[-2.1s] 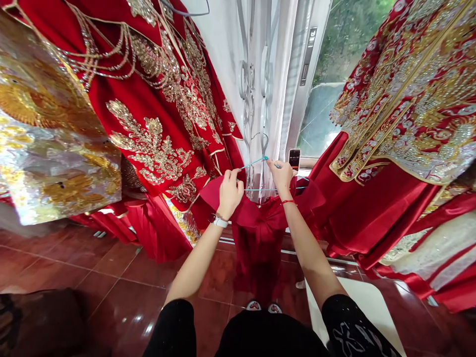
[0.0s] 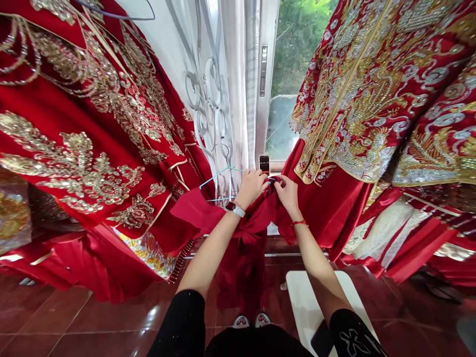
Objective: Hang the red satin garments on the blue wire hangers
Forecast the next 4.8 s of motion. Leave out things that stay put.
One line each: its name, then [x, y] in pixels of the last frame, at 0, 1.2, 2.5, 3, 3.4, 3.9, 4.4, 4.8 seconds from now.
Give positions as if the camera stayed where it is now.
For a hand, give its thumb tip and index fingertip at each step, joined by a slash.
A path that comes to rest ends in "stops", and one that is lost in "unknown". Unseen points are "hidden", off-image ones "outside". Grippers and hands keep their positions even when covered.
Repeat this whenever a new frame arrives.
red satin dress: [245, 239] [246, 248] [235, 242] [235, 242] [235, 242] [225, 235] [223, 235] [227, 241]
left hand: [268, 181]/[267, 178] [258, 197]/[257, 186] [244, 252]/[247, 247] [277, 266]/[285, 265] [218, 223]/[219, 217] [196, 195]/[189, 187] [171, 197]/[177, 192] [192, 210]/[186, 205]
right hand: [276, 181]/[272, 178] [261, 183]/[260, 181] unknown

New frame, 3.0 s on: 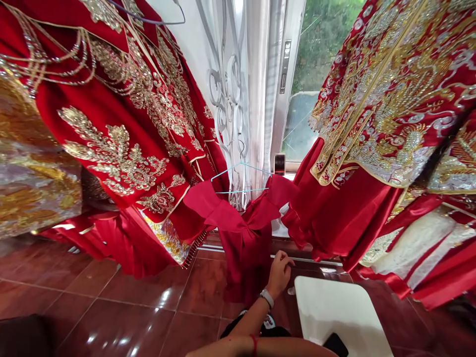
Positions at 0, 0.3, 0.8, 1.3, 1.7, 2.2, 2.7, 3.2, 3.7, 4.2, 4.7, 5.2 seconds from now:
red satin dress: [246, 242] [246, 242] [235, 228] [234, 228] [238, 234] [243, 235] [239, 238] [241, 238] [238, 240] [228, 248] [232, 254] [233, 255]
light blue wire hanger: [241, 179] [241, 179] [243, 178] [242, 180] [244, 184] [254, 174] [256, 170] [258, 170] [260, 174] [255, 173] [232, 181] [232, 181]
left hand: [286, 267]/[294, 267] [230, 216]/[231, 211] [211, 188]/[205, 180] [189, 188]/[195, 184] [207, 202]/[201, 196] [233, 200]/[232, 197] [232, 197]/[234, 199] [233, 197]/[232, 202] [219, 200]/[221, 202] [199, 220]/[199, 221] [207, 230]/[203, 224] [210, 231]/[200, 221]

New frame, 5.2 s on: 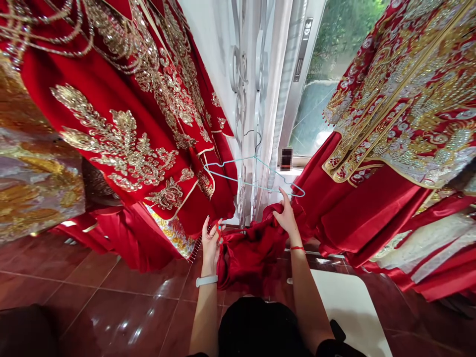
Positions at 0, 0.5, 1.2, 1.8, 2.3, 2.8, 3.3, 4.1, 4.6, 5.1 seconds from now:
red satin dress: [250, 254] [245, 250] [247, 249] [249, 250] [249, 249] [256, 248] [255, 247] [262, 243] stops
light blue wire hanger: [254, 175] [254, 175] [261, 182] [261, 181] [260, 181] [265, 176] [265, 175] [265, 179] stops
left hand: [220, 228]/[208, 217] [213, 225]/[194, 211] [207, 197]/[178, 179] [221, 189]/[202, 160] [227, 194]/[230, 185] [233, 193]/[233, 194] [234, 193]/[234, 194] [230, 195]/[229, 195] stops
right hand: [275, 212]/[276, 190] [262, 206]/[260, 192] [272, 207]/[268, 192] [271, 210]/[267, 195] [271, 209]/[268, 193] [293, 217]/[285, 205] [296, 221]/[295, 222] [315, 186]/[315, 183] [308, 171]/[307, 167] [295, 174]/[293, 174]

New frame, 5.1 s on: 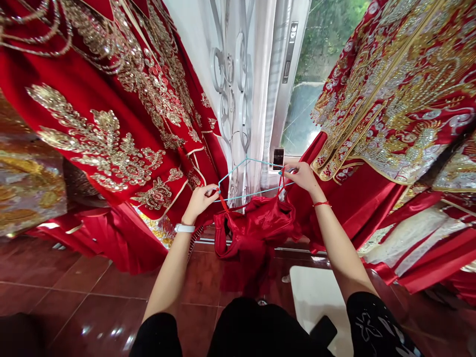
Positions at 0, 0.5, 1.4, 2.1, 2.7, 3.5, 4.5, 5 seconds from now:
red satin dress: [251, 239] [246, 241] [244, 243] [240, 240] [239, 238] [242, 239] [245, 240] [246, 240]
left hand: [218, 193]/[218, 193] [211, 197]/[199, 185] [206, 239]/[205, 239] [182, 212]/[186, 204] [188, 181]/[179, 175] [211, 184]/[211, 172] [214, 187]/[214, 182] [215, 185]/[214, 182]
right hand: [282, 174]/[281, 174] [280, 175]/[276, 169] [253, 164]/[248, 160] [257, 164]/[248, 161] [255, 162]/[246, 162] [256, 163]/[247, 161] [294, 198]/[294, 192] [278, 227]/[280, 225]

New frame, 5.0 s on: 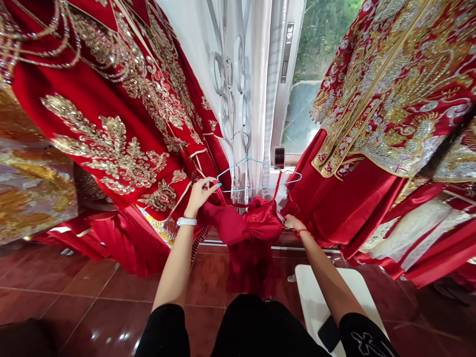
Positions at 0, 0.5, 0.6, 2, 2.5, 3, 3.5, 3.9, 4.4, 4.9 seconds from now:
light blue wire hanger: [250, 176] [250, 175] [251, 175] [247, 174] [242, 176] [240, 178] [243, 177] [240, 178] [247, 174] [249, 175]
left hand: [218, 186]/[217, 183] [218, 185]/[217, 183] [219, 185]/[218, 184] [209, 191]/[207, 180] [206, 199]/[203, 201] [192, 192]/[192, 194] [218, 178]/[219, 176] [220, 184]/[217, 181] [222, 183]/[215, 184] [223, 183]/[216, 187]
right hand: [282, 226]/[283, 223] [305, 179]/[303, 179] [306, 175]/[304, 172] [284, 179]/[285, 172] [241, 156]/[242, 160] [240, 159]/[246, 166] [241, 159]/[245, 166] [240, 159]/[245, 167] [296, 180]/[301, 172] [303, 172]/[299, 171]

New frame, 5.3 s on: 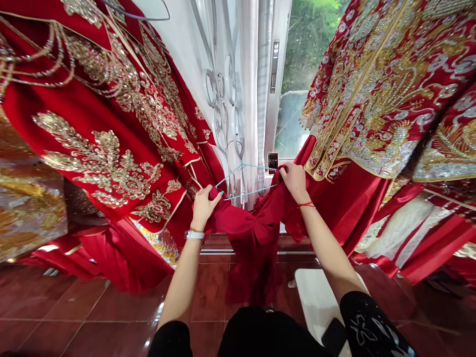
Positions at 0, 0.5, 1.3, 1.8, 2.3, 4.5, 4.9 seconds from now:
red satin dress: [251, 240] [251, 238] [266, 235] [264, 236] [260, 233] [244, 236] [244, 236]
left hand: [221, 193]/[216, 196] [228, 196]/[223, 188] [270, 188]/[272, 188] [268, 191]/[269, 191] [269, 189]/[267, 182] [222, 238]/[211, 226] [218, 194]/[201, 185]
right hand: [283, 170]/[280, 171] [275, 180]/[273, 178] [272, 179]/[271, 180] [269, 180]/[264, 176] [267, 183]/[264, 178] [277, 239]/[278, 228] [267, 183]/[276, 172]

